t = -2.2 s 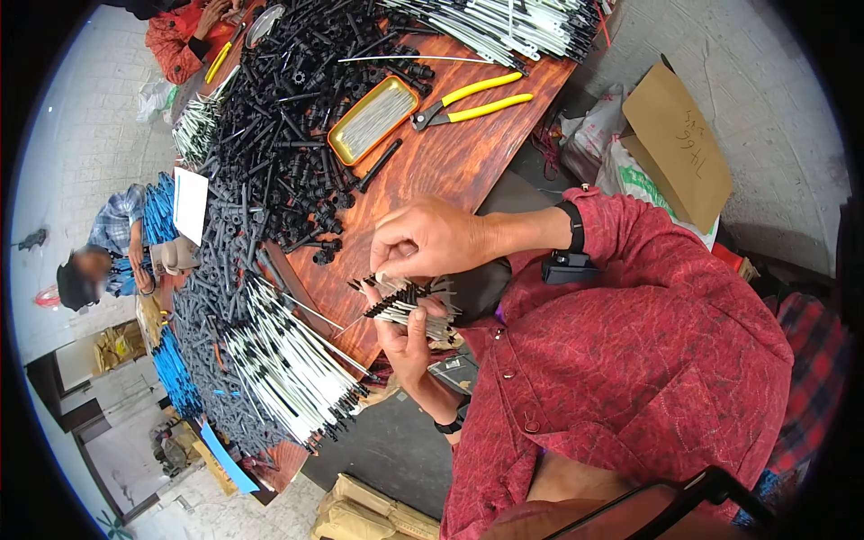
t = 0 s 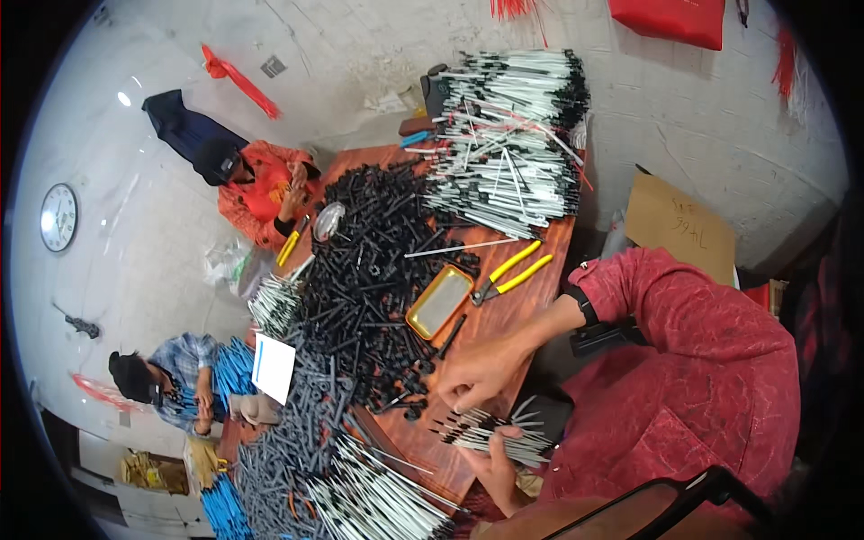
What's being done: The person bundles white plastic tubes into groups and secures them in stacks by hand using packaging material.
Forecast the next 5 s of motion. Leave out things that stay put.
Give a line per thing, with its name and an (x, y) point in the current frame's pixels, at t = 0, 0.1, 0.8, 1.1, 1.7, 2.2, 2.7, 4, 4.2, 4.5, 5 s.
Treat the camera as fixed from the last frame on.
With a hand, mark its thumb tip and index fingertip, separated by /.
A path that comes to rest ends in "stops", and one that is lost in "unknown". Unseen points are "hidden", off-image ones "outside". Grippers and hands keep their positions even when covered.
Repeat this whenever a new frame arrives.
small metal needle tool: hidden hidden hidden hidden hidden (357, 336) (489, 360) hidden hidden hidden hidden
right hand: (457, 403)/(460, 395) (457, 402)/(460, 391) (348, 209)/(347, 206) (336, 221)/(334, 218) (297, 204)/(299, 194) (372, 305)/(366, 299) (485, 376)/(478, 373) (471, 389)/(464, 387) (472, 389)/(463, 388) (472, 388)/(465, 385) (494, 400)/(488, 386)

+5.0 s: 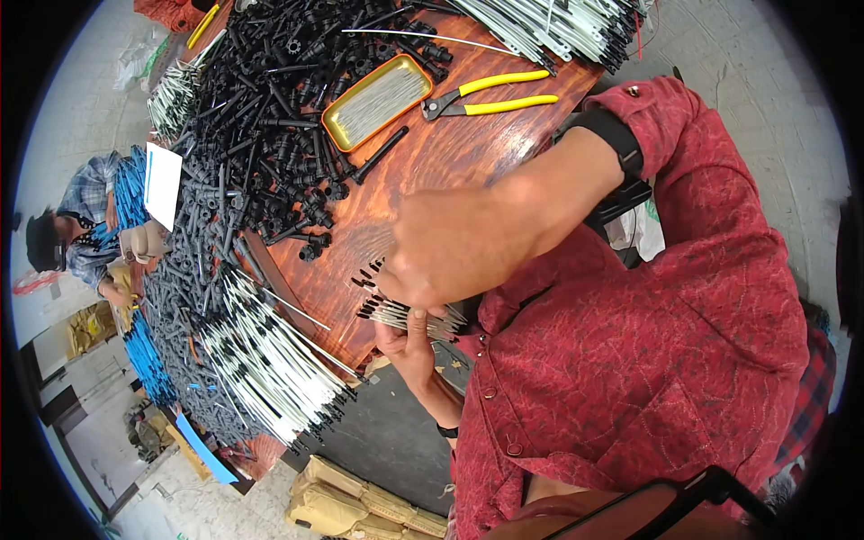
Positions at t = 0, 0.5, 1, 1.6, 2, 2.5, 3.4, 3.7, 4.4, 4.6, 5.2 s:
left hand: (418, 303)/(398, 293) (419, 302)/(405, 287) (417, 304)/(379, 282) (418, 303)/(396, 290) (415, 309)/(388, 288) (414, 313)/(388, 285) (387, 336)/(348, 293) (387, 335)/(347, 292) (389, 335)/(337, 298) (393, 333)/(342, 296) (393, 330)/(347, 294)
right hand: (425, 289)/(421, 268) (405, 276)/(405, 252) (409, 292)/(404, 264) (393, 287)/(397, 288) (410, 284)/(406, 277) (435, 293)/(443, 285) (372, 253)/(358, 266) (368, 247)/(356, 268) (370, 271)/(374, 260) (374, 271)/(376, 258) (375, 269)/(352, 280)

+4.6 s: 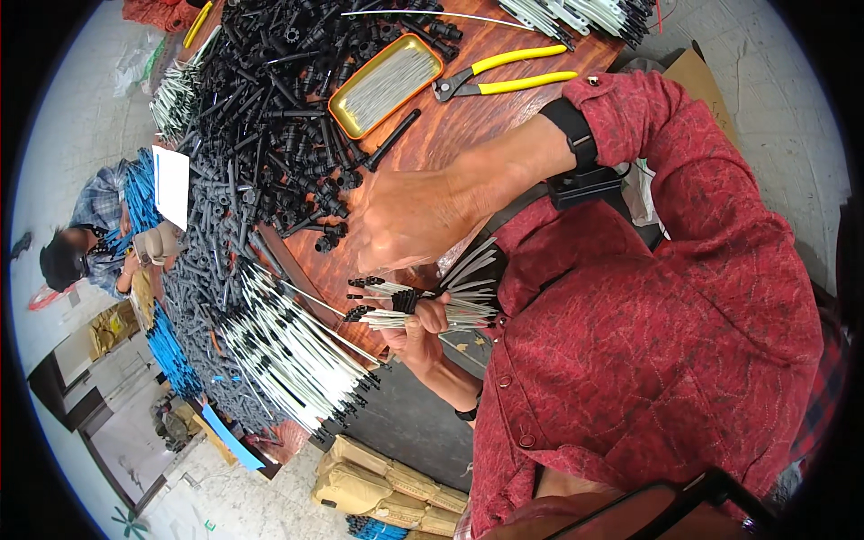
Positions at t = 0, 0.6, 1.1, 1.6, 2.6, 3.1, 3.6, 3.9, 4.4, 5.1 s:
bundle of white black-tipped rods: (416, 302) (416, 301) (418, 299) (417, 297) (430, 293) (420, 289) (421, 293) (423, 286) (433, 283) (427, 296)
small metal needle tool: hidden hidden hidden (390, 207) (315, 50) hidden hidden hidden hidden hidden
left hand: (414, 322)/(360, 286) (413, 319)/(365, 283) (413, 317)/(368, 282) (411, 312)/(370, 278) (434, 296)/(415, 284) (426, 292)/(411, 275) (429, 299)/(418, 280) (432, 298)/(424, 280) (446, 299)/(441, 283) (440, 295)/(445, 283)
right hand: (391, 261)/(393, 247) (392, 260)/(369, 272) (381, 250)/(369, 259) (383, 236)/(396, 234) (347, 46)/(344, 45) outside outside outside outside (444, 161)/(422, 162)

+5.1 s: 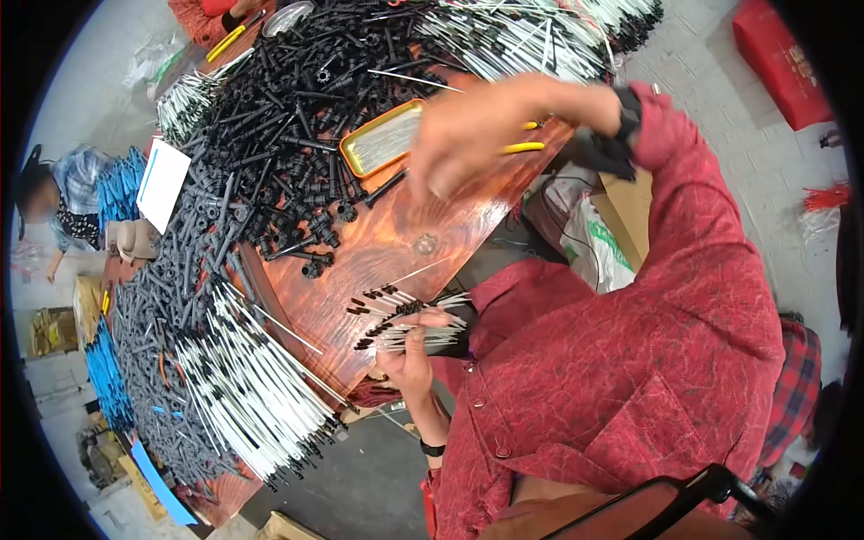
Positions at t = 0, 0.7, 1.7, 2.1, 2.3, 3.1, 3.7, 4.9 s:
bundle of white black-tipped rods: (408, 323) (412, 304) (418, 298) stops
left hand: (421, 321)/(426, 311) (406, 315)/(391, 293) (416, 305)/(365, 273) (421, 305)/(375, 271) (420, 304)/(374, 271) (425, 306)/(360, 276) (423, 306)/(358, 278) (432, 301)/(367, 273)
right hand: (448, 189)/(426, 192) (410, 267)/(400, 247) (410, 243)/(415, 237) (412, 250)/(413, 241) (406, 253)/(395, 250) (402, 257)/(394, 255) (397, 255)/(396, 253) (410, 253)/(397, 254)

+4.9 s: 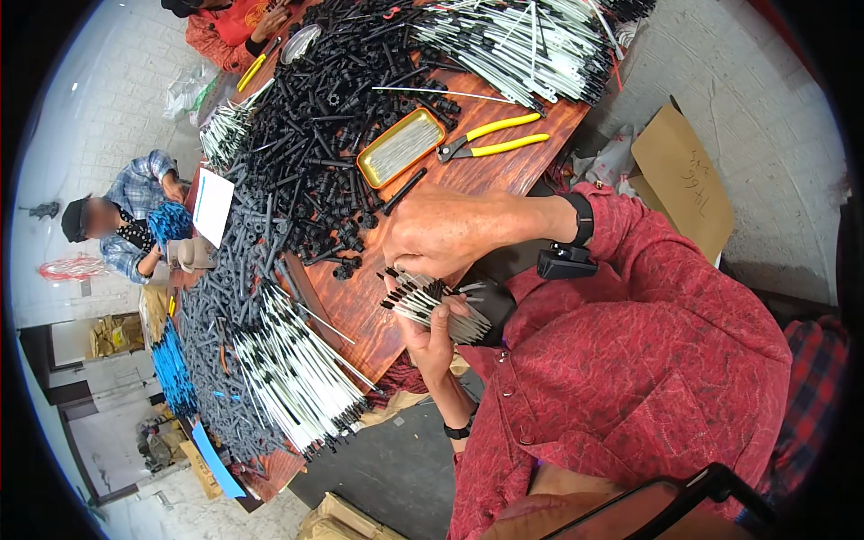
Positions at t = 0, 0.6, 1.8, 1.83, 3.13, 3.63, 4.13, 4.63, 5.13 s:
left hand: (443, 303)/(386, 279) (445, 302)/(388, 277) (444, 308)/(382, 291) (443, 309)/(382, 291) (438, 305)/(408, 284) (442, 302)/(434, 289) (446, 302)/(433, 285) (440, 306)/(432, 298) (435, 307)/(425, 300)
right hand: (409, 262)/(401, 263) (410, 258)/(403, 260) (405, 271)/(399, 271) (404, 271)/(399, 271) (393, 271)/(394, 277) (399, 271)/(394, 264) (429, 260)/(428, 251) (409, 261)/(422, 248) (415, 257)/(420, 248)

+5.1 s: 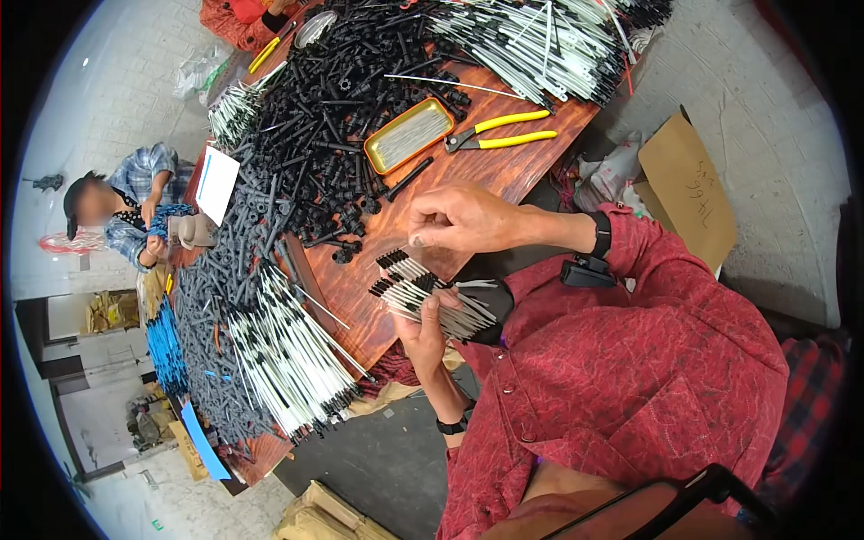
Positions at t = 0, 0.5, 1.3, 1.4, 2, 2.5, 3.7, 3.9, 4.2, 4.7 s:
bundle of white black-tipped rods: (428, 294) (431, 295) (411, 308) (413, 315) (452, 367) (446, 344) (449, 335) (442, 353) (484, 390) (498, 385)
left hand: (433, 295)/(423, 288) (434, 295)/(429, 293) (419, 313)/(364, 293) (423, 319)/(367, 297) (445, 374)/(394, 340) (437, 343)/(400, 322) (453, 328)/(431, 306) (469, 344)/(453, 320) (510, 424)/(525, 400) (530, 422)/(545, 398)
right hand: (416, 242)/(422, 234) (406, 243)/(412, 235) (431, 312)/(431, 317) (435, 320)/(433, 321) (462, 366)/(456, 353) (449, 340)/(452, 334) (459, 362)/(457, 356) (470, 365)/(455, 357) (498, 342)/(478, 336) (493, 324)/(464, 312)

